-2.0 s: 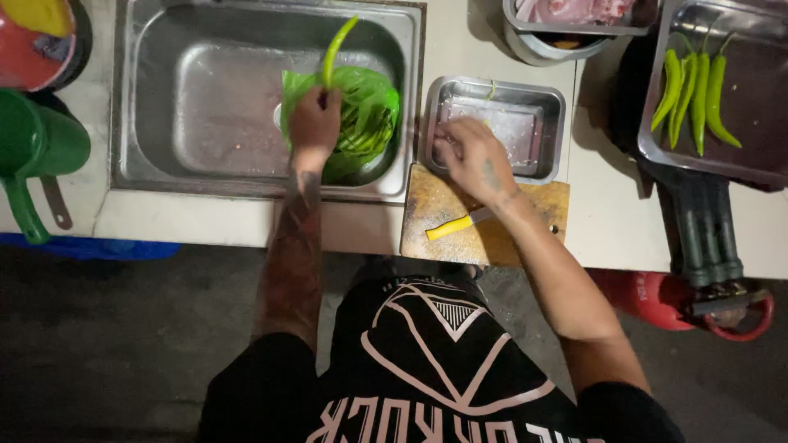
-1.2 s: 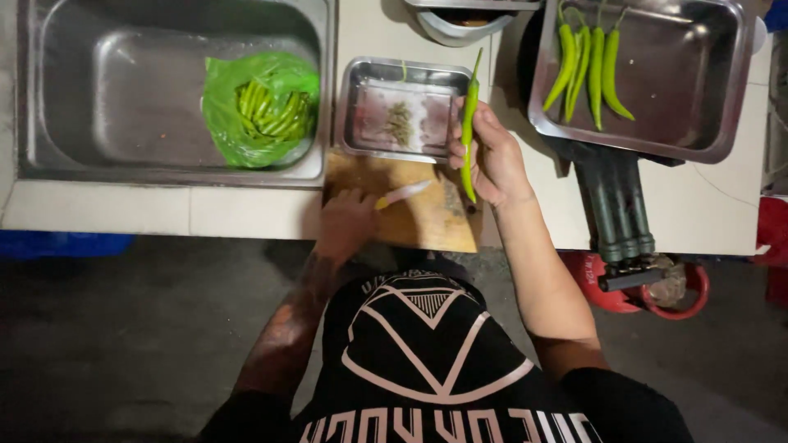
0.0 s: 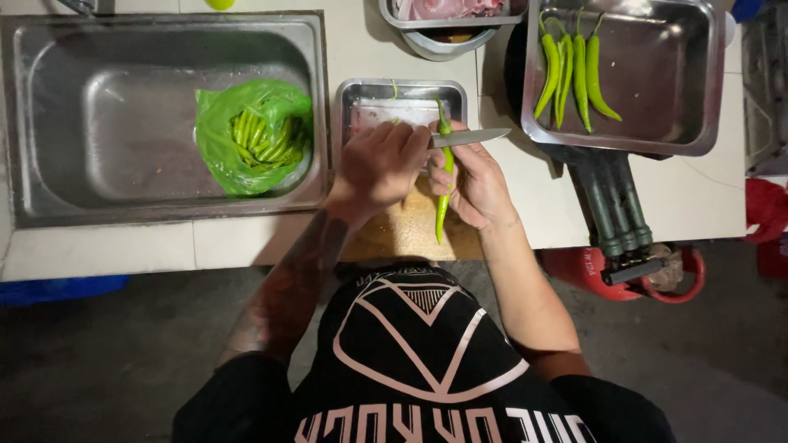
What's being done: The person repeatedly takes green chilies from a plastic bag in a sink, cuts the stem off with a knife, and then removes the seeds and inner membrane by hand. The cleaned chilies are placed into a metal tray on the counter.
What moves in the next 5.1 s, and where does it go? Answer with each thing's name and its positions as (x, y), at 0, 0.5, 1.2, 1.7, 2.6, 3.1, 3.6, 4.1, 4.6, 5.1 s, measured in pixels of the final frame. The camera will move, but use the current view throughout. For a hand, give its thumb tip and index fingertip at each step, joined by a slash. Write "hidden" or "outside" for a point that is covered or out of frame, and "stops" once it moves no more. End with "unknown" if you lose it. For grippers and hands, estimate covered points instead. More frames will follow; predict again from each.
long green chili pepper: (447, 172) (452, 173) (449, 175) (447, 169) (445, 169) (445, 168) (445, 167) (462, 147) (462, 133) (463, 132)
left hand: (426, 141)/(420, 142) (429, 140)/(423, 141) (415, 140)/(412, 142) (416, 138)/(416, 138) (417, 135)/(418, 134) (418, 140)/(416, 139) (413, 133)/(414, 136) (400, 154)/(413, 132) (427, 183)/(445, 132) (432, 183)/(447, 134)
right hand: (451, 139)/(440, 122) (455, 138)/(437, 120) (454, 139)/(435, 122) (450, 136)/(433, 119) (448, 138)/(433, 118) (450, 140)/(435, 119) (447, 138)/(432, 118) (483, 117)/(465, 103) (488, 107)/(472, 94) (484, 109)/(469, 98)

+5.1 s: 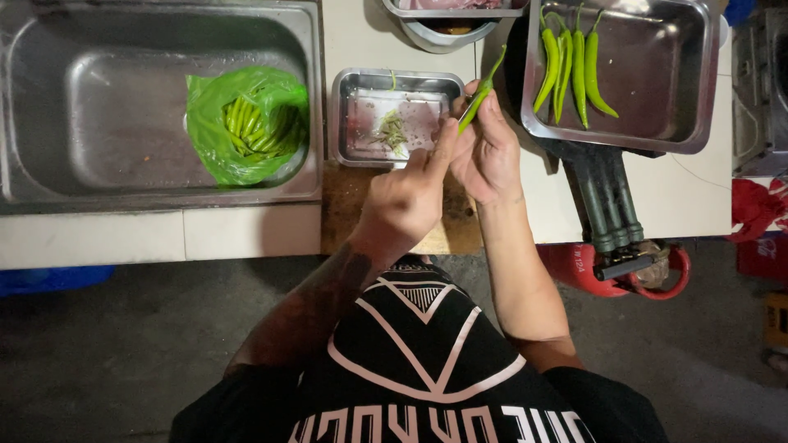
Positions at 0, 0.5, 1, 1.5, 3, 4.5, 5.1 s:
long green chili pepper: (464, 124) (462, 119) (467, 118) (465, 122) (479, 118) (464, 143) (458, 140)
left hand: (432, 175)/(450, 125) (431, 168)/(450, 123) (433, 175)/(451, 130) (429, 185)/(450, 135) (419, 195)/(436, 157) (430, 146)/(426, 132) (452, 108)/(449, 98)
right hand: (486, 101)/(471, 90) (485, 96)/(470, 83) (492, 92)/(478, 80) (487, 93)/(475, 79) (492, 79)/(480, 70) (475, 112)/(470, 99) (463, 113)/(459, 101)

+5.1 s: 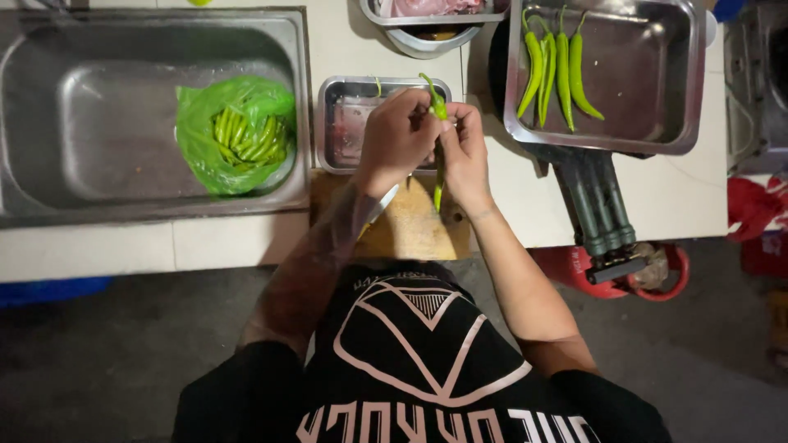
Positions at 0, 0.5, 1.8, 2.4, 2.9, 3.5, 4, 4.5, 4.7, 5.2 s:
long green chili pepper: (441, 148) (415, 123) (405, 136) (402, 127) (408, 135) (401, 125) (403, 123) (409, 106) (410, 102) (421, 99)
left hand: (434, 116)/(430, 107) (414, 118)/(407, 109) (408, 102)/(414, 104) (405, 102)/(411, 109) (407, 99)/(409, 101) (403, 94)/(411, 92) (407, 90)/(406, 94) (404, 91)/(403, 98) (402, 94)/(399, 102) (415, 90)/(411, 86)
right hand: (445, 121)/(441, 109) (420, 121)/(414, 108) (411, 119)/(411, 114) (409, 123)/(406, 115) (417, 115)/(415, 101) (408, 112)/(412, 104) (408, 105)/(413, 99) (407, 107)/(411, 103) (407, 109)/(412, 103) (412, 100)/(421, 84)

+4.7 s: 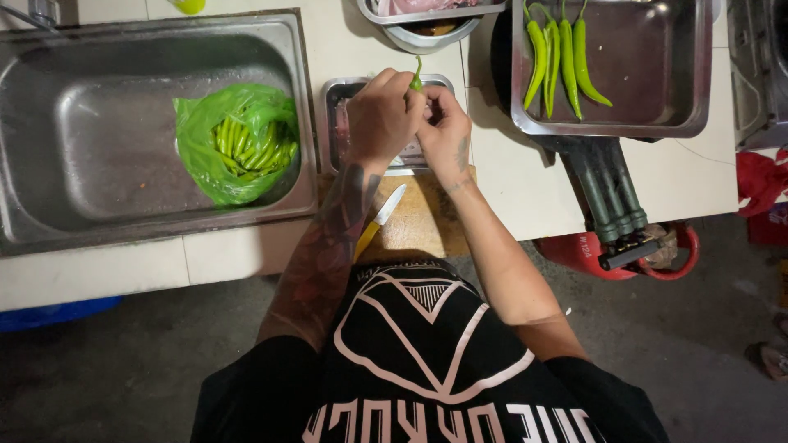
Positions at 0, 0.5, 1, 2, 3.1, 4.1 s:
long green chili pepper: (415, 101) (426, 97) (427, 96) (415, 99) (456, 84) (446, 82)
left hand: (406, 93)/(404, 102) (419, 88)/(414, 84) (420, 88)/(417, 83) (410, 98)/(405, 104) (446, 112)/(449, 92) (427, 113)/(415, 119)
right hand: (412, 108)/(416, 102) (416, 98)/(424, 82) (419, 95)/(421, 80) (411, 115)/(410, 92) (454, 81)/(462, 96) (463, 56)/(465, 66)

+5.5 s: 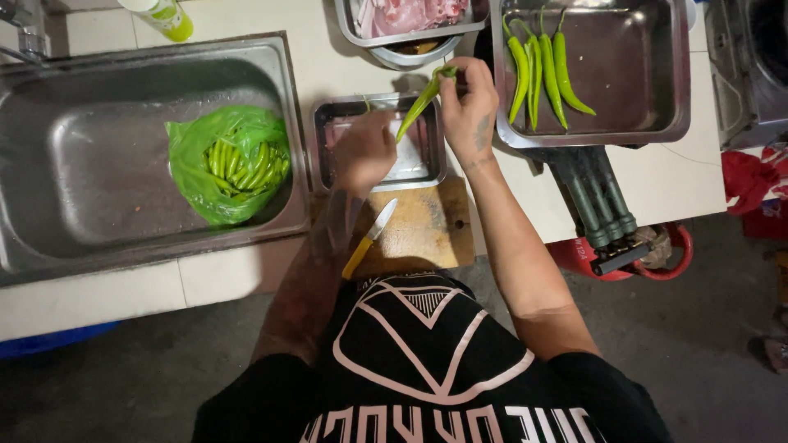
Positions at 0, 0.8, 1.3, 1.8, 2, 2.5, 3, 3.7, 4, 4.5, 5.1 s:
long green chili pepper: (421, 102) (416, 94) (419, 90) (434, 87) (428, 96) (443, 84) (407, 128) (395, 132) (398, 125) (408, 118) (416, 95)
left hand: (391, 129)/(396, 119) (402, 108)/(405, 109) (401, 108)/(399, 95) (377, 132)/(384, 126) (384, 99)/(397, 109) (376, 142)/(388, 127) (417, 94)/(411, 88) (406, 106)/(411, 94) (400, 119)/(405, 82) (407, 120)/(419, 103) (410, 113)/(415, 106)
right hand: (448, 76)/(445, 72) (429, 86)/(427, 90) (431, 79)/(432, 81) (451, 65)/(451, 70) (440, 79)/(441, 84) (458, 71)/(461, 59) (410, 113)/(414, 124) (395, 118)/(395, 119) (402, 120)/(401, 116) (420, 107)/(410, 108) (422, 102)/(411, 100)

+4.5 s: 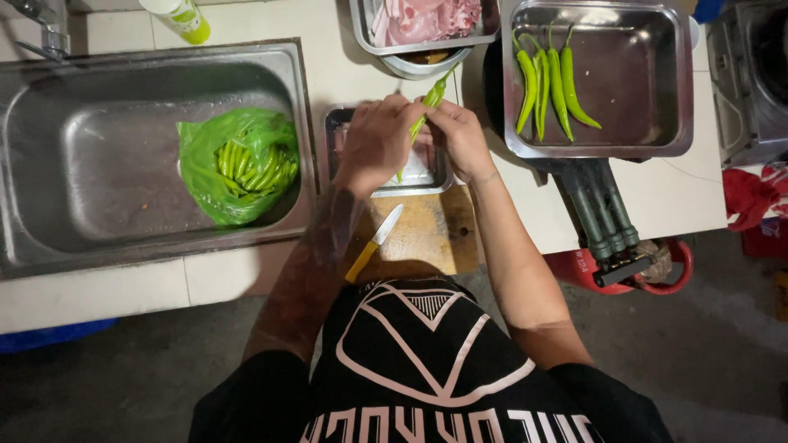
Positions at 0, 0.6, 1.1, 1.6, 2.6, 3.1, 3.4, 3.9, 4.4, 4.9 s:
long green chili pepper: (417, 123) (425, 101) (420, 99) (415, 98) (423, 100) (430, 104) (426, 98) (426, 103) (418, 98) (419, 98)
left hand: (416, 124)/(429, 109) (419, 118)/(425, 111) (412, 108)/(408, 121) (412, 104)/(402, 113) (403, 137)/(398, 134) (370, 150)/(384, 130) (417, 136)/(421, 107) (408, 152)/(402, 137) (408, 106)/(410, 117) (408, 108)/(400, 113)
right hand: (429, 113)/(419, 113) (431, 108)/(420, 106) (423, 103)/(414, 107) (420, 105)/(407, 101) (434, 94)/(432, 105) (442, 83)/(448, 94) (431, 88)/(432, 96) (436, 82)/(437, 91) (422, 89)/(422, 100) (431, 90)/(417, 93)

